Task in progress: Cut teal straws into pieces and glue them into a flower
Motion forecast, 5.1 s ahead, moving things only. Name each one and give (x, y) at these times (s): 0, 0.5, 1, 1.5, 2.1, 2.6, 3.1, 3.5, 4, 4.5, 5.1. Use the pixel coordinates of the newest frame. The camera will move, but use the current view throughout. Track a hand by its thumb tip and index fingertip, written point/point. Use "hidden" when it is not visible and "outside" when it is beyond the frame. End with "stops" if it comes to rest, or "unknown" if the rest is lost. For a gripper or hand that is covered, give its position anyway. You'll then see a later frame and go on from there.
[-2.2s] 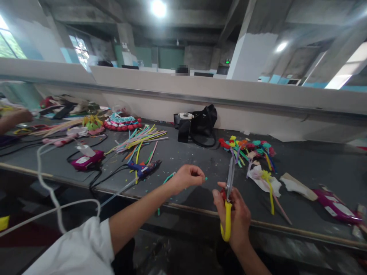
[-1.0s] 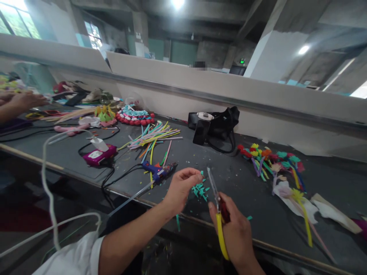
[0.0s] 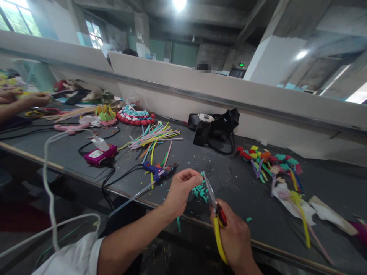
scissors with yellow and red handles: (216, 209) (238, 210) (237, 208) (221, 212) (216, 216) (214, 217) (230, 214) (236, 216) (236, 212) (218, 215) (216, 217)
short teal straw piece: (202, 174) (204, 176) (205, 179) (206, 181) (204, 178) (204, 179) (211, 189) (209, 186) (206, 182) (203, 178) (203, 179)
left hand: (204, 178)/(201, 181) (215, 211)/(214, 212) (215, 211)/(216, 213) (206, 186)/(205, 187) (206, 183)/(203, 184) (206, 183)/(203, 184) (209, 196)/(210, 195) (216, 217)/(215, 217) (215, 215)/(217, 217) (204, 182)/(203, 183) (205, 183)/(203, 182)
right hand: (215, 210)/(214, 202) (221, 205)/(225, 196) (223, 203)/(227, 197) (214, 211)/(218, 201) (211, 214)/(213, 206) (208, 217)/(208, 211) (218, 209)/(220, 204) (223, 210)/(224, 201) (223, 206)/(225, 199) (212, 213)/(216, 204) (213, 215)/(212, 207)

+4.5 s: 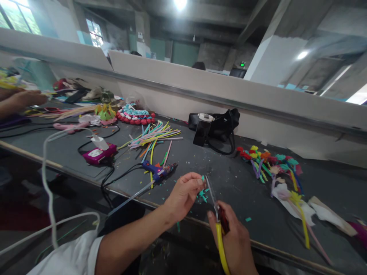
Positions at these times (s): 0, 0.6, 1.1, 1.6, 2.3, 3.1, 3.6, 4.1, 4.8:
scissors with yellow and red handles: (217, 215) (216, 217) (218, 216) (246, 220) (310, 243) (248, 226) (215, 209) (218, 214) (217, 214)
short teal straw piece: (203, 178) (203, 178) (203, 178) (195, 185) hidden hidden hidden hidden hidden
short teal straw piece: (248, 219) (248, 219) (248, 219) (248, 219) (248, 219) (221, 175) (203, 173) (206, 176) (206, 177)
left hand: (203, 182)/(202, 182) (205, 183)/(202, 182) (204, 182)/(204, 183) (200, 185)/(201, 188) (244, 213)/(244, 214) (227, 183)/(225, 185) (206, 178)/(203, 179) (209, 182)/(206, 182) (208, 183)/(205, 183)
right hand: (211, 213)/(215, 204) (212, 215)/(211, 207) (209, 214)/(210, 216) (233, 214)/(232, 213) (296, 235)/(288, 228) (241, 220)/(241, 213) (212, 208)/(213, 200) (214, 211)/(214, 204) (213, 213)/(211, 212)

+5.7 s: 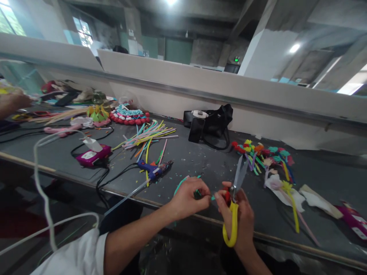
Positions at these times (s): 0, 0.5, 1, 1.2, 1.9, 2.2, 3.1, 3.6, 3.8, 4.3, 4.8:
scissors with yellow and red handles: (234, 199) (224, 202) (211, 206) (211, 206) (221, 207) (231, 205) (211, 209) (210, 207) (210, 207) (225, 200) (248, 203)
short teal straw piece: (213, 198) (207, 185) (198, 173) (197, 172) (201, 181) (209, 201) (196, 173) (196, 172) (195, 173) (192, 175) hidden
left hand: (208, 200)/(210, 201) (205, 188)/(205, 192) (199, 177)/(197, 179) (199, 177)/(197, 179) (202, 186)/(201, 187) (205, 205)/(208, 205) (197, 177)/(195, 177) (198, 177)/(195, 177) (197, 178)/(195, 177) (192, 180)/(191, 182) (189, 180)/(190, 181)
right hand: (218, 194)/(223, 187) (214, 196)/(218, 188) (207, 204)/(212, 195) (207, 204)/(210, 196) (210, 201)/(213, 196) (214, 198)/(219, 188) (204, 206)/(209, 198) (205, 205)/(207, 199) (207, 206)/(208, 200) (221, 203)/(226, 197) (251, 209)/(249, 198)

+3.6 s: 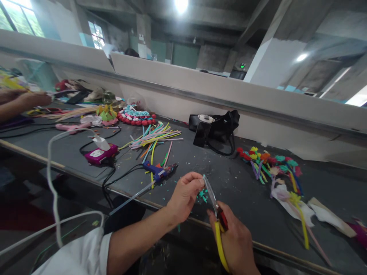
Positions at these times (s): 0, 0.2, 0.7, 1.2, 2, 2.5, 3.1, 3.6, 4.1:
scissors with yellow and red handles: (217, 214) (217, 214) (231, 207) (254, 212) (250, 211) (263, 231) stops
long teal straw stem with pink tip: (179, 228) (179, 228) (179, 228) (179, 228) (175, 211) hidden hidden outside outside
left hand: (206, 182)/(203, 182) (205, 183)/(203, 182) (199, 185)/(198, 186) (195, 184)/(196, 186) (190, 180)/(187, 173) outside outside outside outside
right hand: (212, 212)/(213, 205) (214, 213)/(214, 206) (227, 210)/(232, 205) (257, 219)/(255, 207) (253, 218)/(250, 203) outside/(209, 253) outside unknown

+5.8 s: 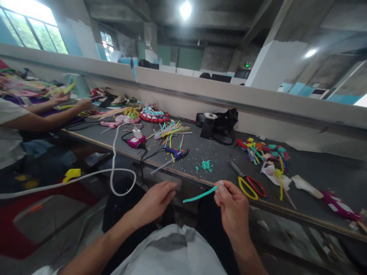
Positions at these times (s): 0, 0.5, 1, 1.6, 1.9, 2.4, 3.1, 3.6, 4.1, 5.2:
long teal straw stem with pink tip: (202, 195) (204, 192) (205, 197) (206, 198) (198, 200) (204, 200) (183, 222) (205, 210) (177, 234) (183, 213)
left hand: (180, 191)/(185, 186) (207, 190)/(204, 199) (206, 196)/(204, 203) (210, 200)/(207, 207) (205, 201)/(207, 202) (209, 203)/(208, 203) (210, 208)/(205, 208) (207, 212)/(207, 214) (207, 215)/(206, 222) (196, 191)/(196, 196)
right hand: (218, 185)/(216, 184) (209, 191)/(206, 188) unknown

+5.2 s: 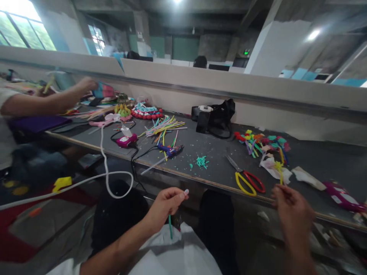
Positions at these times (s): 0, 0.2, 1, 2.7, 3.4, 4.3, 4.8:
blue hot glue gun: (171, 151) (171, 151) (171, 151) (206, 165) (233, 236) (226, 243) (229, 241)
long teal straw stem with pink tip: (170, 220) (169, 218) hidden (192, 157) (156, 230) (162, 218) (161, 219)
left hand: (185, 195)/(186, 199) (183, 190)/(184, 193) (165, 144)/(166, 145) (193, 158)/(195, 163) (176, 198)/(179, 197) (175, 205)/(179, 206) (174, 208)/(178, 207)
right hand: (276, 188)/(279, 187) (278, 195)/(279, 193) (164, 187)/(161, 188) (200, 172)/(198, 163) (218, 253)/(212, 242) (208, 268)/(210, 259) (210, 258)/(215, 235)

